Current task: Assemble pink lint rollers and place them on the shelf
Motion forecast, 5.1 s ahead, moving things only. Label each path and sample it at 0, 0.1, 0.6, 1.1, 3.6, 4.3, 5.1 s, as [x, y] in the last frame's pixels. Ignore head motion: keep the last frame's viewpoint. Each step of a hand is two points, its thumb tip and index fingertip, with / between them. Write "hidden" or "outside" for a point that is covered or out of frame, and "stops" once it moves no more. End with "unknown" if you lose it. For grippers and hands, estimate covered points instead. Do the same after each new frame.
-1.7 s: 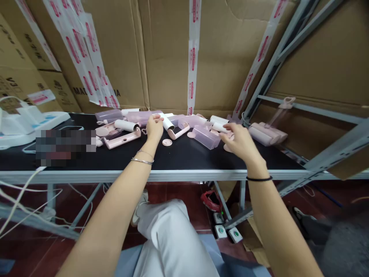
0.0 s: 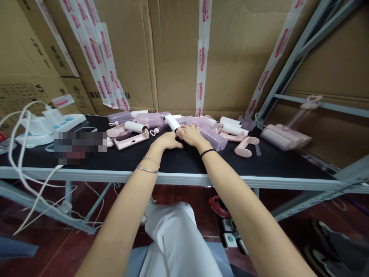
white lint roll: [173, 123] [173, 122] [185, 124] [181, 120] [177, 121] [168, 119] [170, 118]
round pink end cap: [169, 133] [168, 132] [164, 125] [169, 125] hidden hidden hidden
pink roller bracket: [182, 134] [182, 134] [183, 135] [183, 135] [183, 135] [193, 136] [191, 133]
left hand: [181, 148]/[179, 143] [182, 143]/[178, 143] [161, 121]/[165, 117] [169, 125]/[163, 114] [155, 109]/[164, 106] [178, 125]/[169, 121] [178, 125]/[170, 121]
right hand: [179, 129]/[176, 133] [179, 126]/[176, 128] [185, 125]/[187, 124] [181, 118]/[186, 118] [178, 123]/[179, 121] [195, 128]/[193, 127] [191, 136]/[196, 133]

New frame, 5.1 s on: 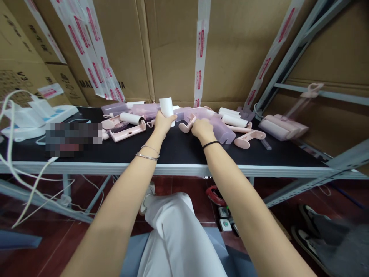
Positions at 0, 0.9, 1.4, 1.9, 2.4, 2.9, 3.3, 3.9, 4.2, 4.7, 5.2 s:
white lint roll: [167, 109] [170, 112] [183, 119] [185, 121] stops
pink roller bracket: [189, 125] [185, 126] [196, 120] [194, 121] [194, 123] [193, 120] [194, 120] [194, 121] [193, 120] [193, 123] [194, 118]
left hand: [176, 117]/[168, 112] [178, 122]/[170, 114] [187, 130]/[183, 118] [191, 134]/[190, 118] [193, 136]/[192, 123] stops
right hand: [190, 128]/[194, 125] [195, 114]/[192, 109] [196, 106]/[190, 103] [189, 102]/[182, 105] [186, 98]/[182, 110] [186, 103]/[178, 106] [188, 107]/[178, 104] [186, 104]/[180, 110] [189, 99]/[184, 109] [186, 98]/[186, 106] [193, 94]/[191, 100]

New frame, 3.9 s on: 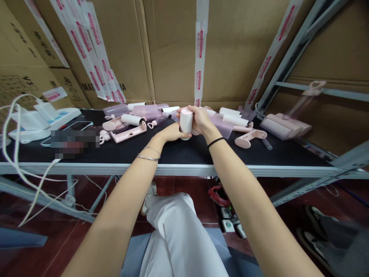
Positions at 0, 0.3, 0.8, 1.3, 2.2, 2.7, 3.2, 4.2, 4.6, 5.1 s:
white lint roll: [186, 122] [186, 123] [187, 123] [186, 122] [185, 123] [185, 123] [188, 122] [179, 121] [180, 119] [179, 116]
pink roller bracket: [194, 121] [192, 120] [193, 123] [194, 118] [193, 128] [192, 129] [194, 126] hidden hidden hidden
pink roller bracket: [129, 134] [129, 134] [129, 134] [129, 134] [129, 134] [129, 134] [129, 134] [129, 134] [130, 133] [163, 102]
left hand: [192, 138]/[191, 124] [192, 137]/[192, 125] [192, 137]/[192, 123] [192, 137]/[192, 122] [192, 137]/[192, 124] [192, 137]/[192, 125] [193, 136]/[193, 124] [183, 130]/[177, 119] [160, 124]/[159, 119] [168, 105]/[164, 88]
right hand: [186, 104]/[179, 111] [188, 100]/[184, 109] [185, 99]/[186, 106] [192, 94]/[191, 100] [185, 100]/[180, 110] [182, 102]/[179, 109] [192, 102]/[180, 99] [176, 114]/[174, 105] [179, 118]/[177, 105] [171, 115]/[174, 98]

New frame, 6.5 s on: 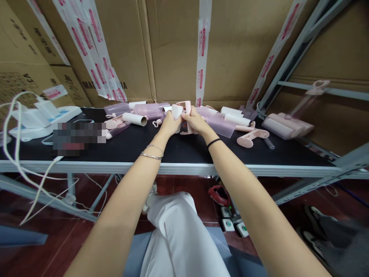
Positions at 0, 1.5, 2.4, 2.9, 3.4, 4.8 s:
white lint roll: [176, 112] hidden [183, 113] [187, 117] [188, 116] [169, 106]
pink roller bracket: [187, 114] [179, 108] [190, 120] [194, 122] [194, 121] [177, 106]
right hand: [179, 113]/[182, 110] [178, 105]/[180, 104] [197, 95]/[188, 99] [198, 93]/[191, 102] [200, 92]/[191, 100] [199, 99]/[193, 101]

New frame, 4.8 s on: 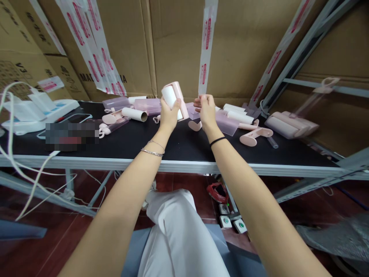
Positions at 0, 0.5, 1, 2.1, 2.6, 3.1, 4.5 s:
white lint roll: [171, 101] [162, 103] hidden [149, 104] [182, 105] [185, 102] [171, 108]
pink roller bracket: [197, 125] [191, 121] [188, 122] [196, 119] stops
pink roller bracket: [180, 100] [169, 100] hidden [157, 100] [192, 103] [194, 102] [180, 106]
pink handle with heart loop: [157, 119] hidden hidden hidden hidden hidden [207, 97]
left hand: [181, 97]/[170, 94] [164, 95]/[163, 100] unknown
right hand: [202, 94]/[196, 96] [192, 123]/[187, 123] [195, 105]/[191, 112] [193, 112]/[187, 111] [182, 105]/[187, 106] [189, 96]/[189, 104] [217, 84]/[204, 93]

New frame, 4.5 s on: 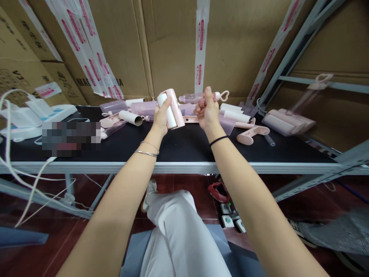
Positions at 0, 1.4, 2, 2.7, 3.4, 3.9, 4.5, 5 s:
white lint roll: [167, 110] [166, 111] [175, 107] [194, 101] [195, 102] [195, 103] [194, 101] [195, 99]
pink roller bracket: [191, 119] [191, 119] [191, 119] [191, 127] [173, 126] [185, 128] stops
pink roller bracket: [176, 108] [176, 109] [185, 105] [202, 101] [204, 102] [204, 103] [203, 102] [204, 100]
pink handle with heart loop: [202, 98] [199, 101] [207, 100] [220, 105] stops
translucent purple roller cover: [144, 109] [144, 109] [144, 109] [144, 109] [144, 109] [144, 109] [151, 107] [177, 84]
left hand: [170, 92]/[171, 100] [173, 95]/[169, 100] [165, 95]/[172, 100] [190, 128]/[187, 124] [174, 108]/[173, 107] [167, 115]/[163, 108] [150, 111]/[149, 98] [171, 79]/[166, 77]
right hand: [211, 84]/[199, 94] [195, 93]/[197, 100] [214, 87]/[206, 100] [230, 91]/[216, 103] [235, 96]/[220, 105] stops

